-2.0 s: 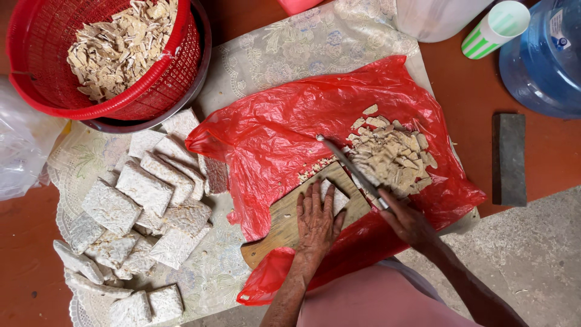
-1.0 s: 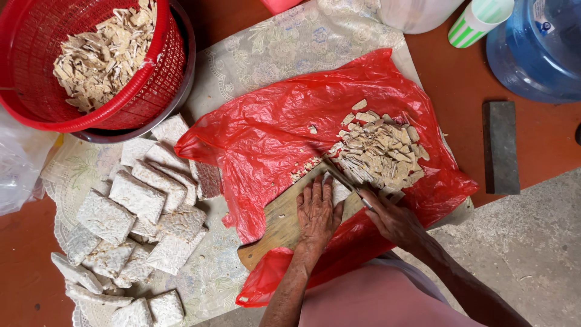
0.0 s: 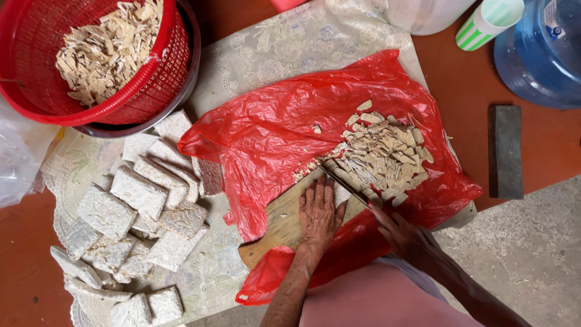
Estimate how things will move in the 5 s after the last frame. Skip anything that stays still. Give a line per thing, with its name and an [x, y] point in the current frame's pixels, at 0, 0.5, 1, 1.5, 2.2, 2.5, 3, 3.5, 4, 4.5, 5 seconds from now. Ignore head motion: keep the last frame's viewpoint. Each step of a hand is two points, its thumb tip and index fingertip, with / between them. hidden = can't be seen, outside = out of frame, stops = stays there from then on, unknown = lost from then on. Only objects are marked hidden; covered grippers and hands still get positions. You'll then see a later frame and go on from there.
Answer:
kitchen knife: [352, 191] [365, 206] [366, 205] [360, 192] [367, 206] [338, 183] [358, 191] [348, 181] [363, 195] [347, 182] [350, 185]
right hand: [381, 229]/[375, 205] [397, 245]/[389, 217] [393, 238]/[385, 211] [384, 231]/[378, 205] [392, 239]/[383, 211] [363, 217]/[360, 191] [378, 227]/[374, 202] [362, 212]/[360, 189] [391, 236]/[387, 212] [362, 210]/[360, 186] [370, 217]/[367, 193]

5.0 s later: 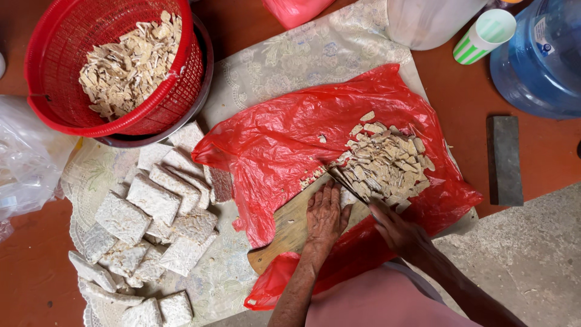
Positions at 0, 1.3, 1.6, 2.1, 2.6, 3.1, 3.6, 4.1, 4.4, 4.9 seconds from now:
kitchen knife: [355, 193] [364, 189] [373, 209] [358, 192] [354, 190] [353, 190] [373, 207] [368, 201] [355, 194] [371, 209]
right hand: [375, 224]/[372, 200] [384, 220]/[383, 192] [404, 245]/[398, 220] [377, 219]/[374, 196] [369, 217]/[366, 193] [378, 224]/[372, 198] [396, 238]/[388, 211] [388, 231]/[381, 207] [378, 226]/[372, 203] [395, 242]/[387, 214]

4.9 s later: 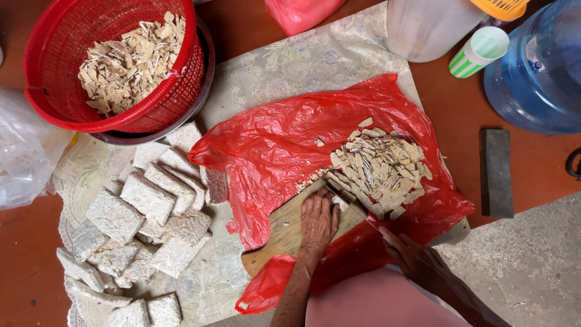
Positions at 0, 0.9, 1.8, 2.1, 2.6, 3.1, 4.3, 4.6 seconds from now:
kitchen knife: [365, 216] [340, 194] [356, 215] [336, 195] [337, 201] [349, 215] [341, 179] [360, 168]
left hand: [337, 206]/[331, 194] [336, 205]/[329, 195] [335, 205]/[330, 197] [334, 205]/[329, 197] [333, 203]/[329, 197] [286, 215]/[283, 208] [307, 213]/[300, 201] [176, 230]/[164, 221]
right hand: [387, 250]/[380, 221] [359, 223]/[357, 197] [381, 252]/[375, 221] [359, 227]/[355, 203] [360, 236]/[357, 212] [370, 244]/[365, 221] [363, 205]/[360, 182] [375, 201]/[376, 175]

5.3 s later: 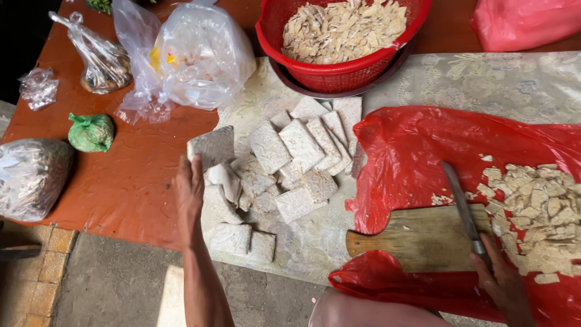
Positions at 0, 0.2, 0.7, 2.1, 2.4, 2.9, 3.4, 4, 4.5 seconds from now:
kitchen knife: [466, 213] [454, 212] [471, 231] [469, 251] [466, 253] [473, 262] [458, 248] [456, 247] [456, 252]
greyish-white tempeh block: [212, 148] [282, 168] [458, 223] [453, 226] [456, 236] [462, 239] stops
left hand: [202, 154]/[200, 159] [251, 175]/[249, 167] [447, 260]/[443, 233] [411, 237]/[441, 219] [418, 247]/[436, 219] [428, 254]/[432, 219] [427, 258]/[435, 225] stops
right hand: [471, 255]/[482, 231] [459, 252]/[469, 229] [486, 283]/[495, 256] [483, 302]/[489, 278] [483, 304]/[488, 279] [492, 313]/[494, 282] [478, 300]/[480, 270] [478, 304]/[480, 273] [481, 309]/[480, 276]

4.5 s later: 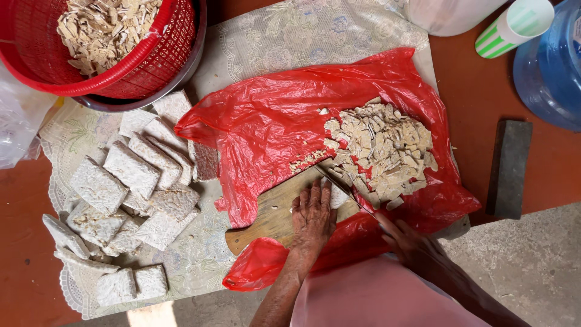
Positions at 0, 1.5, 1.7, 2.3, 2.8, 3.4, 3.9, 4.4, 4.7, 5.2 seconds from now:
kitchen knife: [352, 195] [365, 200] [350, 192] [364, 196] [351, 184] [345, 181] [343, 183] [342, 187] [362, 200] [360, 188]
right hand: [382, 236]/[375, 208] [389, 235]/[382, 210] [380, 232]/[373, 207] [387, 234]/[383, 208] [372, 220]/[367, 194] [370, 220]/[366, 196] [369, 221]/[365, 197] [369, 223]/[363, 197] [384, 236]/[378, 210] [380, 219]/[377, 195]

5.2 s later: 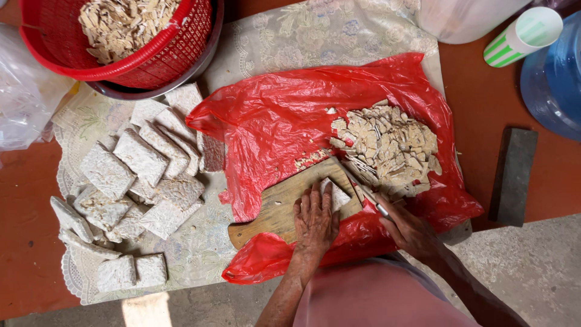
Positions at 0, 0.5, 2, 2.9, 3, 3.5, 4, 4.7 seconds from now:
kitchen knife: [363, 190] [339, 187] [362, 216] [370, 216] [361, 206] [369, 215] [367, 209] [361, 213]
right hand: [382, 222]/[379, 197] [365, 225]/[361, 200] [381, 244]/[374, 217] [398, 254]/[394, 227] [389, 247]/[384, 220] [395, 253]/[388, 222] [390, 245]/[385, 219] [392, 253]/[385, 224]

